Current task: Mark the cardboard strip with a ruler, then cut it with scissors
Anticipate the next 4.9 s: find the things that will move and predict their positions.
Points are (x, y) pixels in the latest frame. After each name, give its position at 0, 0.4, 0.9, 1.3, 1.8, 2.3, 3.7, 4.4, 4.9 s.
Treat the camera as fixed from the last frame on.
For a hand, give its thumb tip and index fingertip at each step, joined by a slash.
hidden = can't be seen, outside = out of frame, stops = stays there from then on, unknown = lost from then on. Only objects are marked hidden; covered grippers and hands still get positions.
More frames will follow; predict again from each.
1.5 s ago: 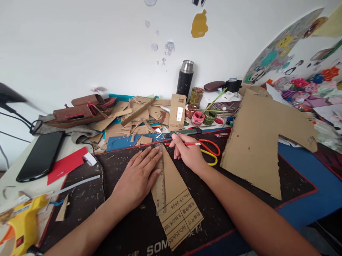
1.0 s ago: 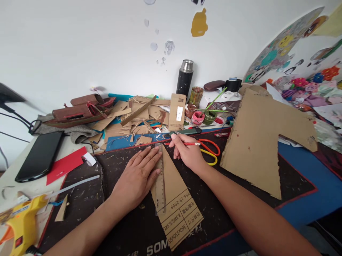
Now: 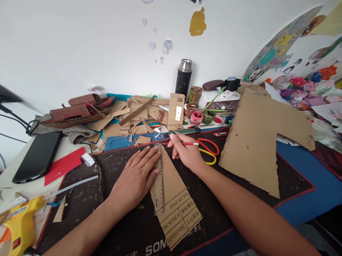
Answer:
right hand: (170, 133)/(169, 147) (170, 134)/(168, 148) (169, 135)/(168, 148) (168, 135)/(167, 149) (167, 136)/(168, 149) (168, 136)/(167, 149) (168, 136)/(169, 152) stops

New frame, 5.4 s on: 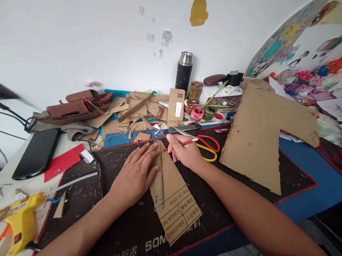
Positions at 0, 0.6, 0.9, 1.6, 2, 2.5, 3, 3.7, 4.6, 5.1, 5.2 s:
printed cardboard strip: (172, 191) (172, 191) (172, 191) (172, 191) (172, 191) (167, 187) (156, 193) stops
clear plastic ruler: (159, 178) (159, 178) (159, 178) (159, 178) (155, 199) (154, 190) (148, 194) (146, 199) stops
red pencil: (182, 144) (182, 145) (181, 146) (185, 144) (186, 141) (182, 145) (179, 146) (179, 145) (177, 144) (175, 145) (174, 147)
left hand: (157, 165)/(161, 152) (157, 166)/(160, 153) (157, 166)/(160, 153) (157, 167)/(161, 153) (161, 176)/(163, 169) (184, 230)/(193, 199) (178, 216)/(184, 206) (155, 185)/(149, 201) (156, 176)/(145, 194) (139, 161)/(141, 170) (140, 161)/(142, 161)
right hand: (166, 134)/(169, 152) (165, 134)/(169, 154) (163, 136)/(169, 156) (169, 132)/(170, 151) (172, 129)/(170, 145) (166, 135)/(167, 149) (163, 136)/(165, 149) (162, 137)/(164, 149) (161, 137)/(164, 148) (162, 141)/(163, 147) (162, 144)/(161, 147)

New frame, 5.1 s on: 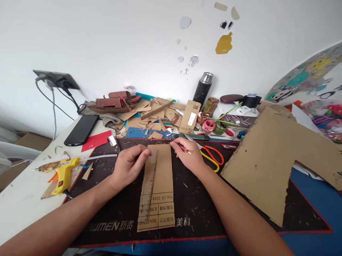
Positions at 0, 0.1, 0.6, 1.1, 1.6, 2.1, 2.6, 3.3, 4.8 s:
printed cardboard strip: (158, 185) (158, 185) (158, 185) (158, 187) (162, 189) (164, 190) (168, 196) (174, 198) (160, 154)
clear plastic ruler: (149, 183) (149, 183) (143, 188) (139, 186) (141, 202) stops
red pencil: (182, 148) (181, 149) (181, 146) (181, 147) (174, 145) (175, 139) stops
left hand: (151, 152)/(150, 160) (152, 152)/(152, 153) (157, 165)/(148, 170) (161, 161)/(154, 145) (159, 159)/(149, 151) (157, 157)/(148, 152) (157, 159)/(149, 160) (155, 195)/(168, 158) (143, 139)/(147, 130)
right hand: (171, 142)/(171, 148) (171, 145)/(170, 147) (186, 152)/(173, 142) (186, 144)/(176, 139) (174, 146)/(171, 148) (162, 180)/(173, 176) (162, 180)/(174, 173) (162, 173)/(173, 170) (163, 153)/(164, 157)

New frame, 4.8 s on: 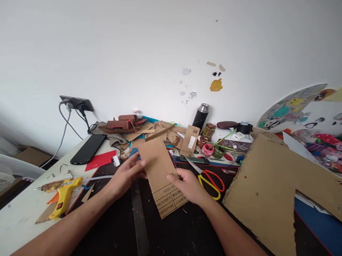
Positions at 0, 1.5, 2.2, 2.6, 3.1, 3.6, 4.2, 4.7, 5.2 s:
printed cardboard strip: (162, 176) (156, 185) (159, 187) (161, 191) (135, 175) (149, 155) (156, 163) (153, 161) (147, 155)
left hand: (148, 161)/(151, 152) (143, 171)/(156, 166) (147, 172)/(157, 169) (149, 177)/(161, 173) (136, 161)/(139, 156) (144, 157)/(140, 163) (151, 163)/(148, 169) (150, 163)/(147, 168) (144, 159)/(141, 165)
right hand: (164, 176)/(165, 180) (173, 164)/(170, 179) (170, 166)/(173, 177) (170, 167)/(168, 174) (173, 163)/(166, 171) (173, 163)/(167, 172) (171, 165)/(169, 181) (169, 166)/(169, 176) (192, 168)/(192, 166)

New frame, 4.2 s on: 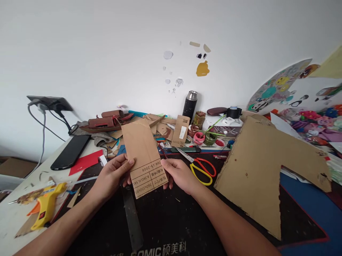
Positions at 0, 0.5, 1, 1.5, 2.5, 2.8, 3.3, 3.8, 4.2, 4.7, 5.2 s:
printed cardboard strip: (144, 158) (141, 156) (133, 151) (128, 150) (124, 147) (130, 147) (135, 152) (120, 144) (129, 146) (115, 140) (107, 114)
red and yellow scissors: (198, 166) (198, 166) (195, 170) (195, 169) (182, 153) (157, 170) (142, 187) (159, 158) (160, 161) (158, 160) (155, 169)
left hand: (137, 159)/(136, 165) (136, 159)/(135, 165) (129, 156)/(129, 163) (125, 154)/(126, 160) (118, 151)/(122, 156) (123, 152)/(127, 151) (125, 155)/(131, 155) (119, 149)/(119, 152) (126, 152)/(128, 156) (120, 147)/(121, 152) (116, 119)/(112, 126)
right hand: (159, 159)/(160, 174) (157, 160)/(160, 170) (184, 159)/(183, 157) (198, 168)/(194, 163) (179, 151)/(181, 149) (151, 159)/(156, 163) (136, 164)/(130, 178) (152, 149)/(155, 157) (149, 153)/(156, 157) (151, 148)/(151, 155) (152, 156)/(141, 160)

